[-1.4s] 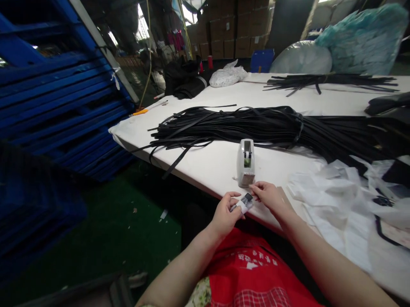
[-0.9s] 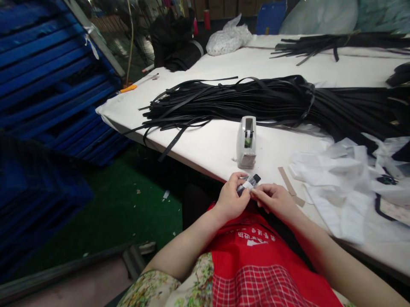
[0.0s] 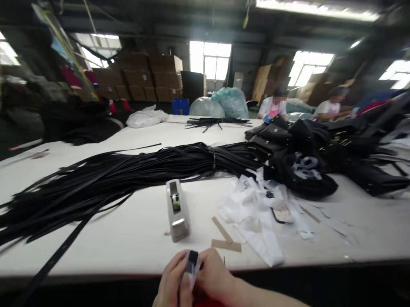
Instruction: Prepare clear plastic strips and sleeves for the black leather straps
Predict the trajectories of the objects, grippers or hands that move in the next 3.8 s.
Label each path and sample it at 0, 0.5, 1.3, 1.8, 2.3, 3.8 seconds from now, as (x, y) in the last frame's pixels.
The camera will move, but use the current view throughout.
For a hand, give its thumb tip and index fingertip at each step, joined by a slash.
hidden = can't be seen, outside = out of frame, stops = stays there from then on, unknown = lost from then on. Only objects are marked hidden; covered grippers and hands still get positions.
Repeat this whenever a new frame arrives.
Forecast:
coiled black strap in plastic sleeve: (192, 267) (234, 225) hidden hidden hidden hidden
long translucent plastic sleeve: hidden hidden hidden (246, 215) (246, 230) outside
right hand: (181, 276)/(192, 285) (233, 232)/(234, 229) (259, 215)/(259, 216) (248, 219)/(248, 213) (252, 236)/(254, 240) (221, 226)/(222, 229)

